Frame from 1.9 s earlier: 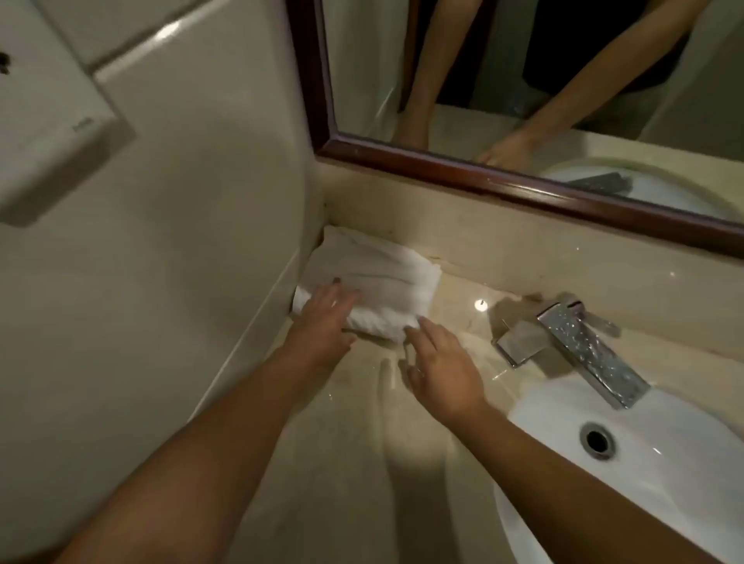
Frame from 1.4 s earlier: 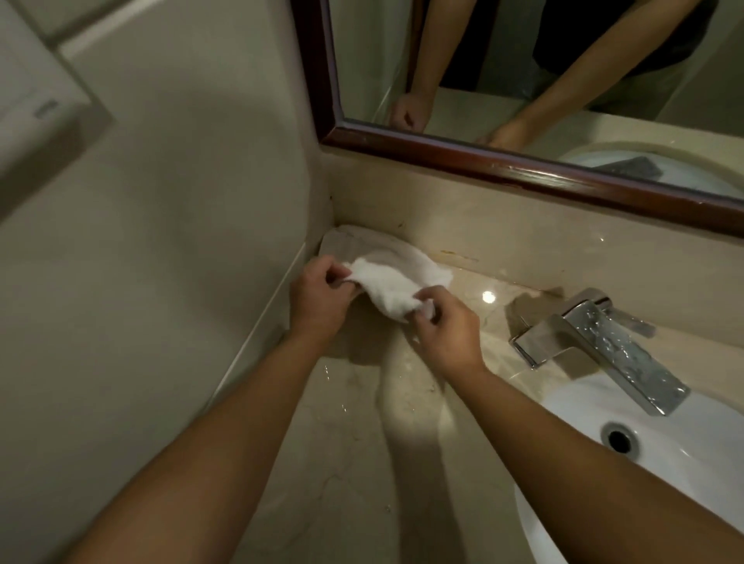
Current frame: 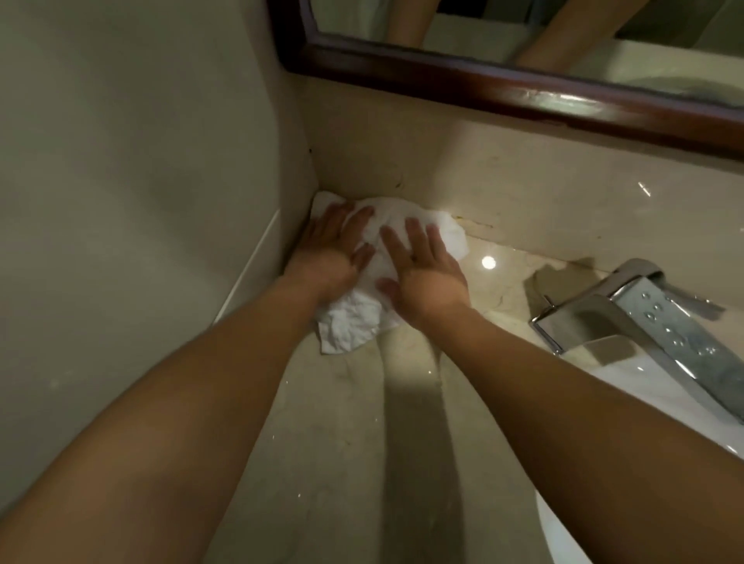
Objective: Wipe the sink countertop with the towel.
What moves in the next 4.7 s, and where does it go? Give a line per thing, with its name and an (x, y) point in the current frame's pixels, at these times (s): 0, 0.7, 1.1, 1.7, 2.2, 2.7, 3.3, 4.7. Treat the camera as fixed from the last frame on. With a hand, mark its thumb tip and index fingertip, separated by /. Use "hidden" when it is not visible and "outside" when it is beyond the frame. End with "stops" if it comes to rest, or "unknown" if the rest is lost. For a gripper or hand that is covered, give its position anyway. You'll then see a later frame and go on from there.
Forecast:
white towel: (378, 262) (427, 321) (441, 279) (443, 359) (443, 338) (419, 362) (409, 341) (337, 410)
left hand: (367, 244)/(363, 205) (415, 311)/(412, 277) (432, 272)/(430, 234) (436, 343)/(438, 305) (429, 320)/(428, 289) (409, 346)/(412, 306) (394, 327)/(397, 292) (318, 396)/(309, 356)
right hand: (380, 274)/(387, 224) (429, 330)/(445, 286) (446, 290)/(461, 247) (446, 375)/(466, 329) (442, 352)/(461, 307) (417, 381)/(441, 327) (406, 356)/(429, 307) (333, 426)/(345, 361)

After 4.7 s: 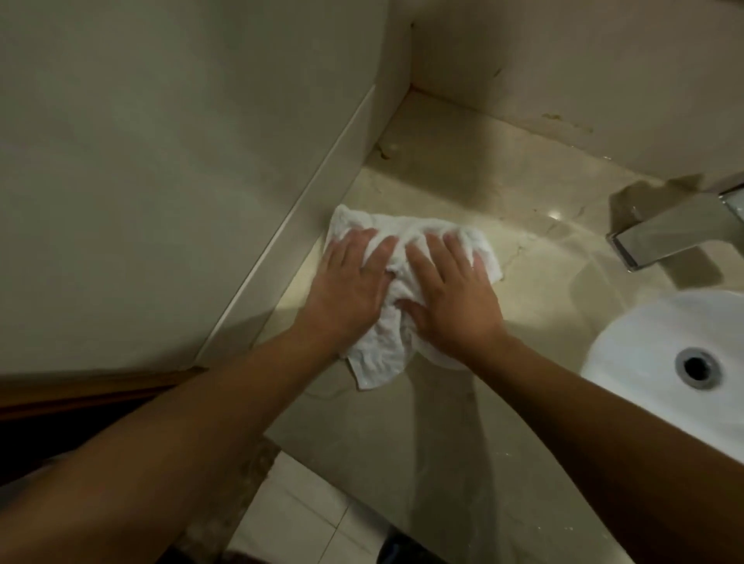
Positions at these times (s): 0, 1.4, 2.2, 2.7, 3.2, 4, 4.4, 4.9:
white towel: (400, 290) (404, 283) (477, 341) (531, 272) (501, 348) (437, 262) (406, 327) (447, 404)
left hand: (387, 271)/(383, 235) (387, 267)/(386, 230) (458, 324)/(468, 283) (519, 254)/(523, 223) (488, 333)/(497, 296) (417, 241)/(413, 208) (386, 311)/(376, 279) (422, 394)/(409, 355)
right hand: (398, 298)/(415, 246) (398, 294)/(421, 235) (472, 353)/(497, 302) (533, 282)/(562, 232) (501, 362)/(530, 315) (423, 274)/(459, 200) (403, 340)/(414, 268) (470, 417)/(441, 342)

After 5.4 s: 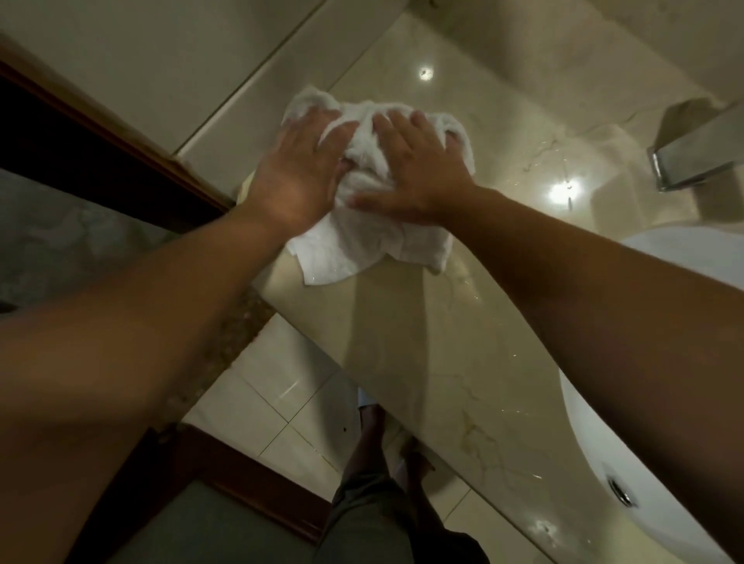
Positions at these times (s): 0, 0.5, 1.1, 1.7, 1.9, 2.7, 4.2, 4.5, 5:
white towel: (366, 186) (343, 233) (365, 291) (330, 223) (341, 245) (442, 347) (464, 343) (464, 318) (487, 387)
left hand: (348, 165)/(340, 124) (324, 212)/(318, 180) (345, 280)/(341, 245) (309, 198)/(300, 169) (323, 220)/(312, 191) (422, 336)/(415, 299) (465, 325)/(480, 284) (454, 294)/(461, 253) (472, 370)/(469, 338)
right hand: (349, 193)/(382, 110) (338, 236)/(351, 162) (359, 316)/(372, 238) (325, 226)/(335, 151) (344, 247)/(346, 172) (435, 364)/(449, 280) (461, 360)/(498, 312) (463, 329)/(498, 270) (487, 404)/(514, 341)

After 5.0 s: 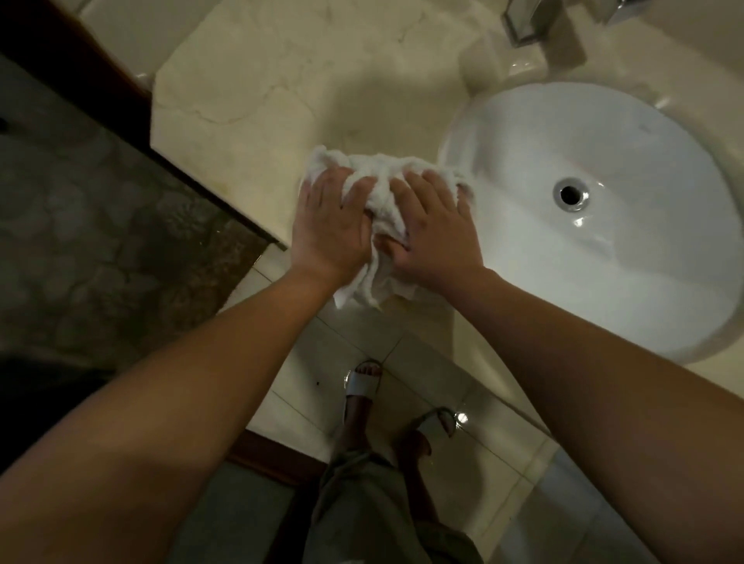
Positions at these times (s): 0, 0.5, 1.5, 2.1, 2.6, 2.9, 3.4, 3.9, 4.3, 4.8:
white towel: (381, 223) (425, 288) (457, 303) (506, 342) (565, 380) (587, 392) (645, 420) (709, 461) outside outside
left hand: (368, 211)/(361, 182) (407, 298)/(411, 264) (462, 306)/(452, 271) (481, 339)/(492, 308) (567, 386)/(549, 346) (578, 399)/(565, 354) (626, 409)/(629, 382) (701, 440)/(715, 414) outside outside
right hand: (378, 231)/(397, 177) (423, 317)/(447, 271) (443, 339)/(474, 295) (504, 380)/(524, 331) (564, 418)/(584, 362) (595, 430)/(615, 377) (648, 448)/(669, 404) (698, 476)/outside outside outside

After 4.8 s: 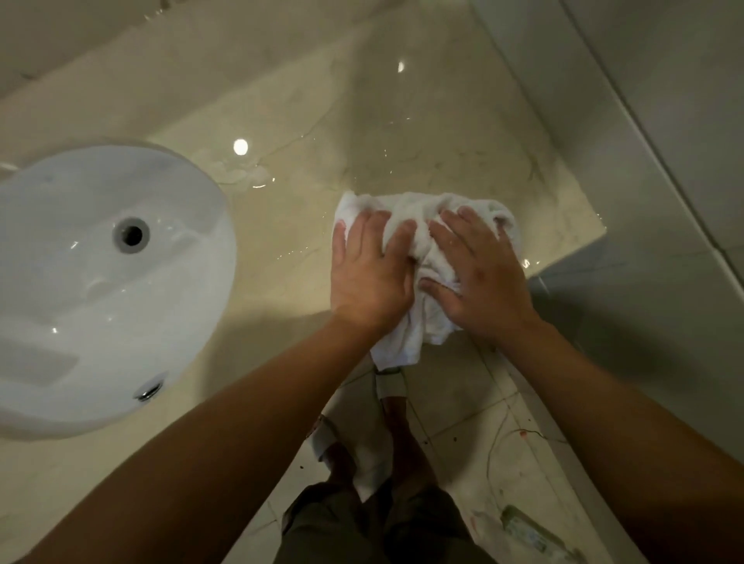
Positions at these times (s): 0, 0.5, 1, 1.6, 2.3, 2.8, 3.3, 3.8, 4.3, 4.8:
white towel: (423, 265) (499, 226) (492, 177) (347, 177) (295, 311) (281, 342) (355, 292) (493, 209) (462, 130) (411, 44)
left hand: (414, 258)/(403, 228) (493, 218)/(488, 187) (479, 152)/(482, 128) (322, 162)/(315, 138) (268, 306)/(257, 280) (260, 356)/(247, 327) (335, 294)/(319, 264) (478, 201)/(469, 169) (453, 119)/(444, 91) (399, 12)/outside
right hand: (423, 274)/(437, 222) (497, 232)/(526, 183) (484, 170)/(523, 126) (335, 176)/(353, 121) (294, 316)/(288, 265) (288, 370)/(279, 315) (365, 305)/(351, 252) (491, 213)/(510, 161) (458, 128)/(487, 90) (402, 38)/outside

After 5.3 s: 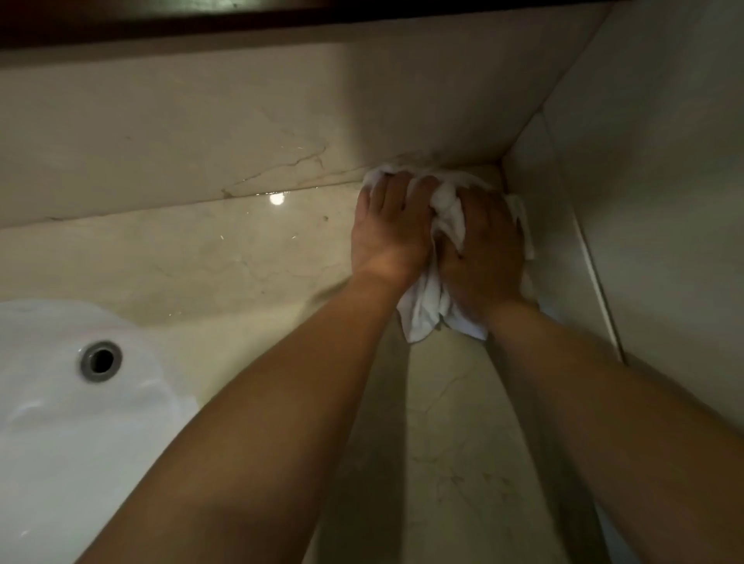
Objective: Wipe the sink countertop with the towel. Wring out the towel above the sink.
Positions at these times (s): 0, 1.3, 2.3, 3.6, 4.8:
white towel: (442, 247) (301, 410) outside hidden hidden
left hand: (429, 217)/(424, 189) (268, 391)/(266, 360) outside unknown
right hand: (439, 233)/(463, 197) (297, 406)/(314, 348) outside unknown

